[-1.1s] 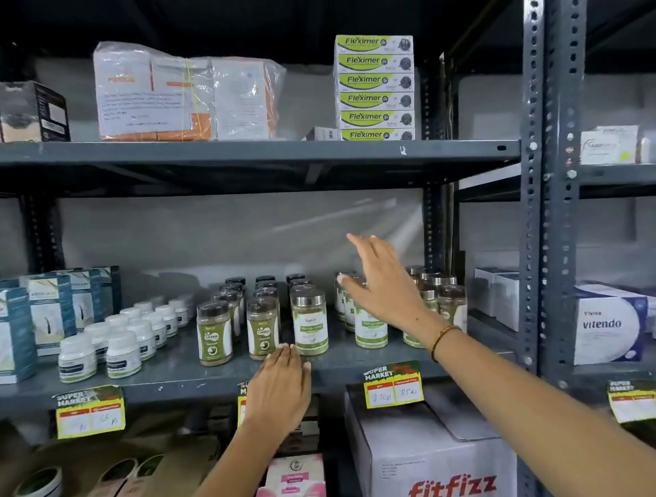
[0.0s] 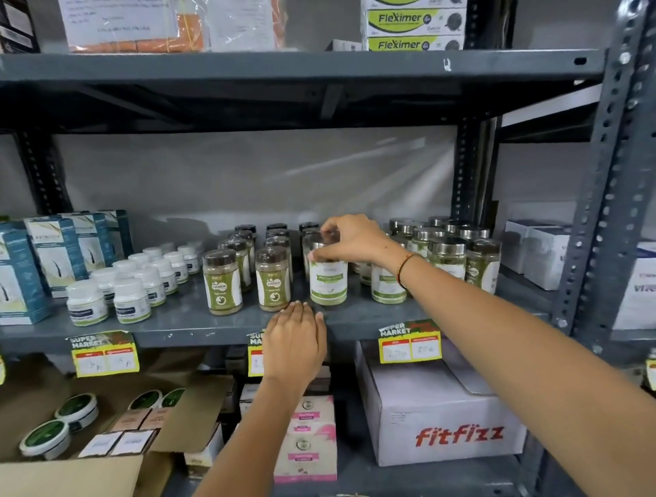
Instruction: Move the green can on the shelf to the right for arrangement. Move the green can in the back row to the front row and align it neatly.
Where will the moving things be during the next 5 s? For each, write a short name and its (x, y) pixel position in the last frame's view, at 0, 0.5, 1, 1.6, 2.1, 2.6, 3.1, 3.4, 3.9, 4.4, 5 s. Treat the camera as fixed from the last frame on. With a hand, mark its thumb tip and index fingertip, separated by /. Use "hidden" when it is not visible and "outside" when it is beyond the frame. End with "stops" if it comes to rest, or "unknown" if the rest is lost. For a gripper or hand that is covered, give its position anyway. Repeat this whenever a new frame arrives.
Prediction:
silver-lidded jar with white and green label: (328, 274) (457, 254) (537, 277) (532, 280) (528, 271) stops
dark-lidded jar with olive green label: (483, 267) (483, 267) (483, 267) (483, 267) (482, 270) (483, 254) (426, 181) (349, 227) (325, 275) stops
right hand: (307, 255)/(325, 241) (429, 225)/(444, 208) (501, 260)/(521, 242) (503, 262)/(523, 246) (470, 257)/(472, 231) (473, 250)/(471, 224) (423, 185)/(417, 149) (348, 225)/(342, 192) (321, 272)/(309, 246) (319, 264)/(313, 230) (462, 222)/(458, 215)

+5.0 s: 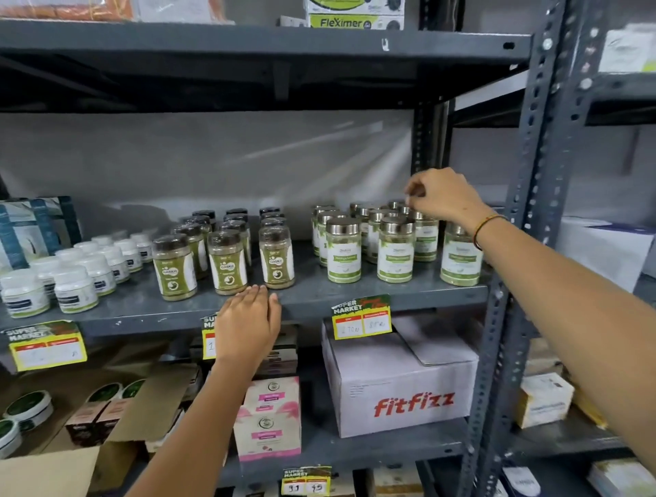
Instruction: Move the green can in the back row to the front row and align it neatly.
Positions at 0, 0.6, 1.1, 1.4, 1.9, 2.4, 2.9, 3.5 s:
silver-lidded jar with white and green label: (462, 254) (460, 253) (449, 250) stops
right hand: (408, 202)/(406, 195) (435, 229)/(461, 221) (425, 232)/(440, 219) (404, 201)/(417, 201) (382, 233)/(390, 220) (373, 221)/(384, 197) (270, 247)/(271, 214) (268, 253)/(275, 224)

